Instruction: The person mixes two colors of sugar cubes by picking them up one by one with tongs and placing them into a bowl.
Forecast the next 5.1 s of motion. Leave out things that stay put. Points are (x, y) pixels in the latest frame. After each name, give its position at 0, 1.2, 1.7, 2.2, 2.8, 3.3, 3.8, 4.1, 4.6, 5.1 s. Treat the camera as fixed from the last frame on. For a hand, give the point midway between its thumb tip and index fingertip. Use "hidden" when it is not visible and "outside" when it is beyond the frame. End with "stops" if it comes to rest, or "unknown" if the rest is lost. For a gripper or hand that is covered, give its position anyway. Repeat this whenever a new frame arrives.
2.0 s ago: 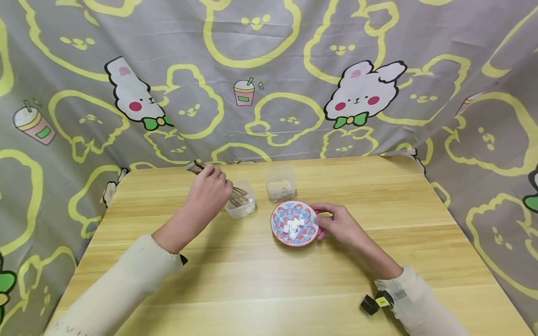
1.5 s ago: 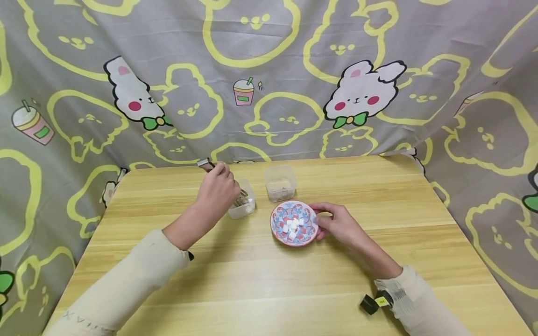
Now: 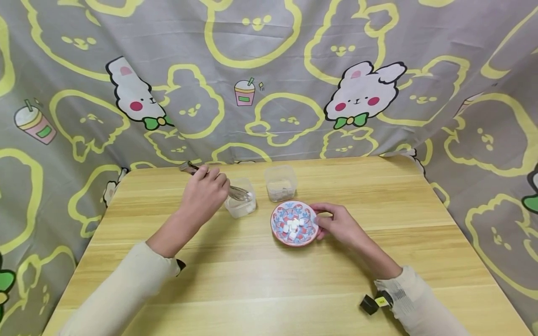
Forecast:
metal tongs: (216, 181) (248, 202) (251, 204) (238, 195) (209, 180) (210, 175) (221, 179) (228, 180) (232, 182) (225, 182)
white sugar cube: (250, 197) (291, 217) stops
left hand: (221, 181) (256, 200) (259, 200) (248, 192) (217, 177) (210, 173) (223, 181) (230, 181) (235, 184) (226, 181)

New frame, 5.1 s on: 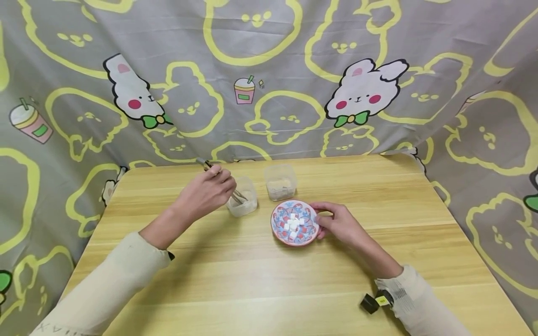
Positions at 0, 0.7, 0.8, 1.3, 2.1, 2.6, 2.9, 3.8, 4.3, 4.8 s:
metal tongs: (224, 181) (210, 175) (212, 175) (232, 186) (246, 196) (226, 183) (215, 176) (222, 180) (225, 179) (232, 180)
white sugar cube: (246, 203) (250, 187) (252, 187) (275, 200) (284, 221) stops
left hand: (226, 181) (214, 172) (214, 172) (239, 184) (254, 193) (236, 181) (225, 176) (219, 182) (224, 184) (230, 184)

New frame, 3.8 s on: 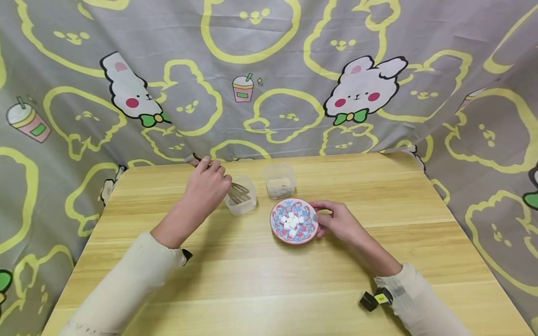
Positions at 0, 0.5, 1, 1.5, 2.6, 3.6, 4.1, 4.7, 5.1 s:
metal tongs: (220, 178) (224, 178) (230, 178) (228, 179) (227, 180) (225, 181) (258, 200) (250, 186) (252, 167)
white sugar cube: hidden hidden hidden hidden (249, 197) (269, 191) (298, 219) stops
left hand: (217, 181) (223, 183) (229, 183) (228, 182) (228, 182) (236, 182) (269, 199) (260, 185) (256, 165)

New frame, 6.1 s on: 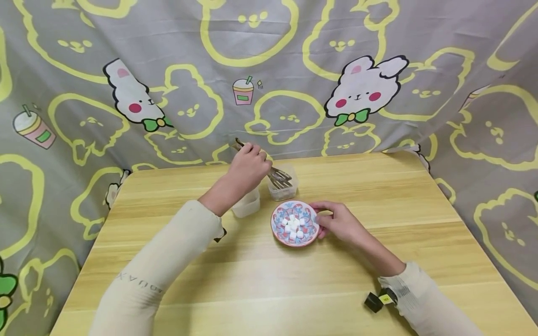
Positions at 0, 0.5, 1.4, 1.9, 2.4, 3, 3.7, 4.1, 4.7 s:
metal tongs: (262, 162) (264, 164) (254, 160) (260, 182) (267, 198) (267, 191) (255, 155) (265, 152) (278, 157)
brown sugar cube: hidden hidden (290, 176) (301, 200) (306, 218) (302, 228) stops
left hand: (264, 164) (265, 166) (258, 157) (265, 179) (273, 197) (272, 189) (261, 150) (269, 151) (280, 156)

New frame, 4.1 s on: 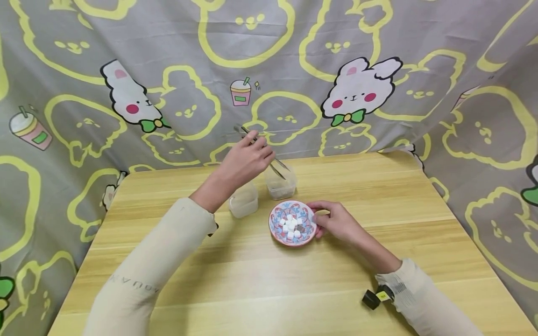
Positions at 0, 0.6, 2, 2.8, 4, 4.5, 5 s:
metal tongs: (262, 152) (275, 157) (280, 161) (253, 159) (255, 196) (257, 200) (247, 183)
brown sugar cube: hidden hidden (288, 185) (288, 176) (298, 213) (295, 219) (288, 218)
left hand: (267, 151) (277, 156) (282, 161) (257, 156) (261, 194) (261, 198) (256, 182)

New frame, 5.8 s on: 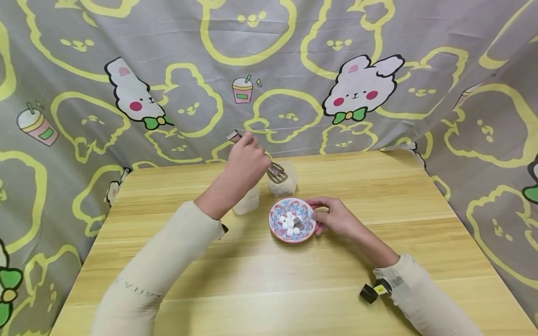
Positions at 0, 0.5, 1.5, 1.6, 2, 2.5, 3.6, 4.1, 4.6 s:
metal tongs: (257, 157) (268, 161) (266, 161) (265, 161) (266, 161) (266, 162) (245, 177) (250, 194) (250, 191)
brown sugar cube: hidden hidden hidden hidden hidden hidden (290, 188) (294, 202) (294, 213)
left hand: (256, 160) (268, 166) (266, 164) (266, 163) (266, 163) (265, 164) (256, 174) (258, 194) (258, 190)

